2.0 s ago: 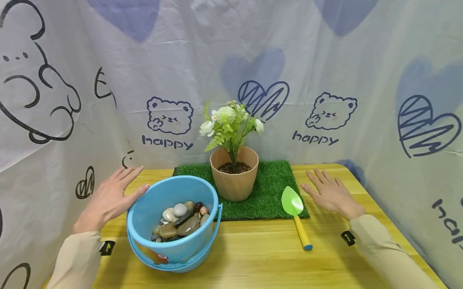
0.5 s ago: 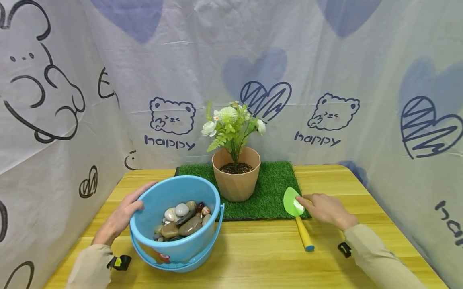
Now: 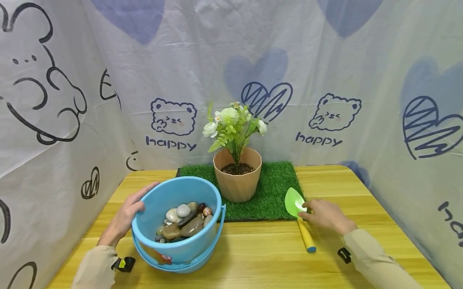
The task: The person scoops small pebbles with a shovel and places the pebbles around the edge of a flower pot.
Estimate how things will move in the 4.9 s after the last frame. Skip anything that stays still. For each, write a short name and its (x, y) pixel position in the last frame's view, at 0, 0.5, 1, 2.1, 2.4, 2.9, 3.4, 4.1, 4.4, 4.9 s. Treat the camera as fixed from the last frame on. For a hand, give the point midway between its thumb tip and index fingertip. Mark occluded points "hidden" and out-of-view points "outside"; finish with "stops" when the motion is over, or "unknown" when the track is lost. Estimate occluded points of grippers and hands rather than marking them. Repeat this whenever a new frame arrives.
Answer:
blue plastic bucket: (177, 223) (187, 224) (206, 223) (237, 223) stops
green toy shovel with yellow handle: (300, 217) (300, 217) (300, 217) (300, 218) (298, 215) (294, 199) (290, 184) (274, 184) (266, 193) (262, 204)
small round light gray pebble: (183, 210) (191, 211) (205, 211) (232, 209) stops
long dark pebble: (187, 219) (195, 220) (209, 219) (236, 218) stops
flat oval beige pebble: (173, 215) (181, 216) (195, 216) (222, 214) stops
left hand: (155, 192) (163, 192) (178, 191) (205, 188) (207, 187) stops
right hand: (295, 206) (296, 218) (298, 226) (298, 230) (296, 224) (294, 209) (294, 192) (279, 188) (272, 194) (269, 202)

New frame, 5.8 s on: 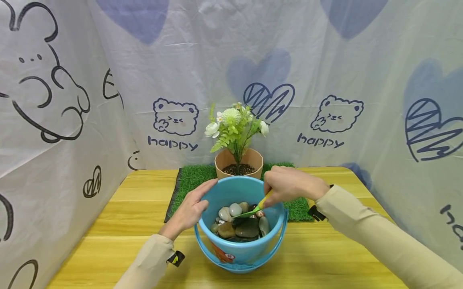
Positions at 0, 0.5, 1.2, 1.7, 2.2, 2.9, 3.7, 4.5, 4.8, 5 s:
green toy shovel with yellow handle: (255, 210) (252, 204) (251, 202) (251, 200) (251, 198) (257, 192) (263, 177) (259, 168) stops
small round light gray pebble: (235, 210) (231, 205) (226, 202) (223, 199) (222, 195) (227, 188) (234, 170) (234, 163) stops
right hand: (267, 198) (258, 201) (259, 200) (259, 198) (259, 198) (264, 192) (269, 177) (264, 170) (261, 169) (260, 169)

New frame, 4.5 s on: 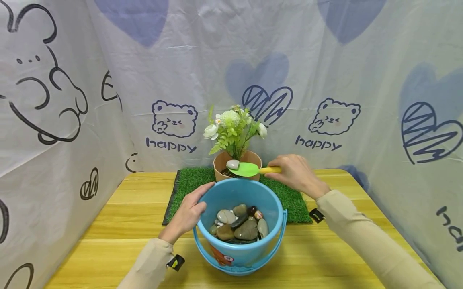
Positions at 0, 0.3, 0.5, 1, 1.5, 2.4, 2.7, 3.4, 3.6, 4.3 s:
green toy shovel with yellow handle: (258, 170) (256, 169) (255, 170) (250, 170) (247, 172) (247, 170) (250, 170) (255, 174) (258, 177) (261, 183)
right hand: (263, 172) (260, 171) (259, 171) (252, 170) (250, 171) (252, 171) (256, 172) (262, 176) (264, 178) (269, 183)

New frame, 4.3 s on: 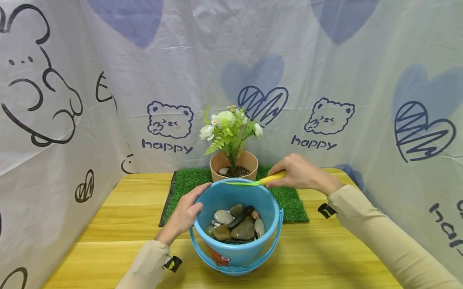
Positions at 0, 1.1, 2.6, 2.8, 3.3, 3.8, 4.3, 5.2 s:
green toy shovel with yellow handle: (257, 183) (259, 214) (252, 211) (251, 204) (253, 214) (252, 215) (251, 211) (245, 205)
long dark pebble: (236, 221) (236, 221) (230, 212) (231, 214) (231, 214) (230, 215) (227, 210) (219, 206)
right hand: (265, 183) (268, 204) (262, 206) (258, 200) (264, 205) (260, 207) (260, 206) (251, 202)

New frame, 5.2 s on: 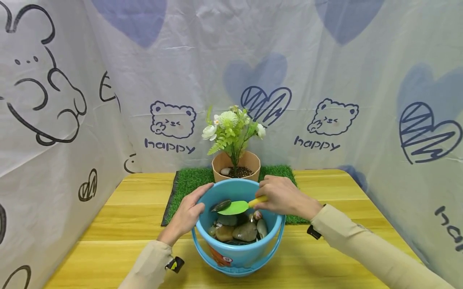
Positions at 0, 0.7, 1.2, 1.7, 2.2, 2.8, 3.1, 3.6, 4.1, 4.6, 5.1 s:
green toy shovel with yellow handle: (247, 206) (246, 201) (250, 200) (260, 188) (269, 175) (266, 171) (266, 170) (266, 168) (265, 169) (264, 173) (263, 178)
long dark pebble: (221, 206) (216, 198) (219, 198) (229, 182) (244, 167) (246, 162) (247, 161) (248, 171) stops
right hand: (253, 203) (253, 198) (257, 199) (266, 188) (273, 176) (269, 174) (268, 174) (267, 171) (267, 173) (267, 176) (267, 180)

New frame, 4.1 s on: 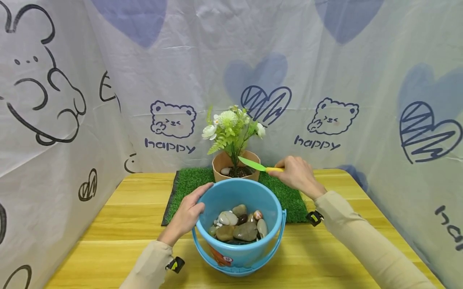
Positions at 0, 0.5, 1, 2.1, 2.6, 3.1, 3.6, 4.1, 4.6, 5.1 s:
green toy shovel with yellow handle: (265, 169) (264, 173) (263, 177) (249, 213) (247, 219) (247, 220) (245, 215) (242, 212) (245, 207) (247, 201)
flat oval beige pebble: (228, 218) (228, 218) (228, 218) (228, 218) (228, 218) (228, 216) (228, 212) (228, 211) (222, 209) (220, 200)
right hand: (267, 172) (267, 176) (267, 180) (256, 208) (260, 211) (257, 215) (255, 213) (251, 210) (251, 205) (253, 200)

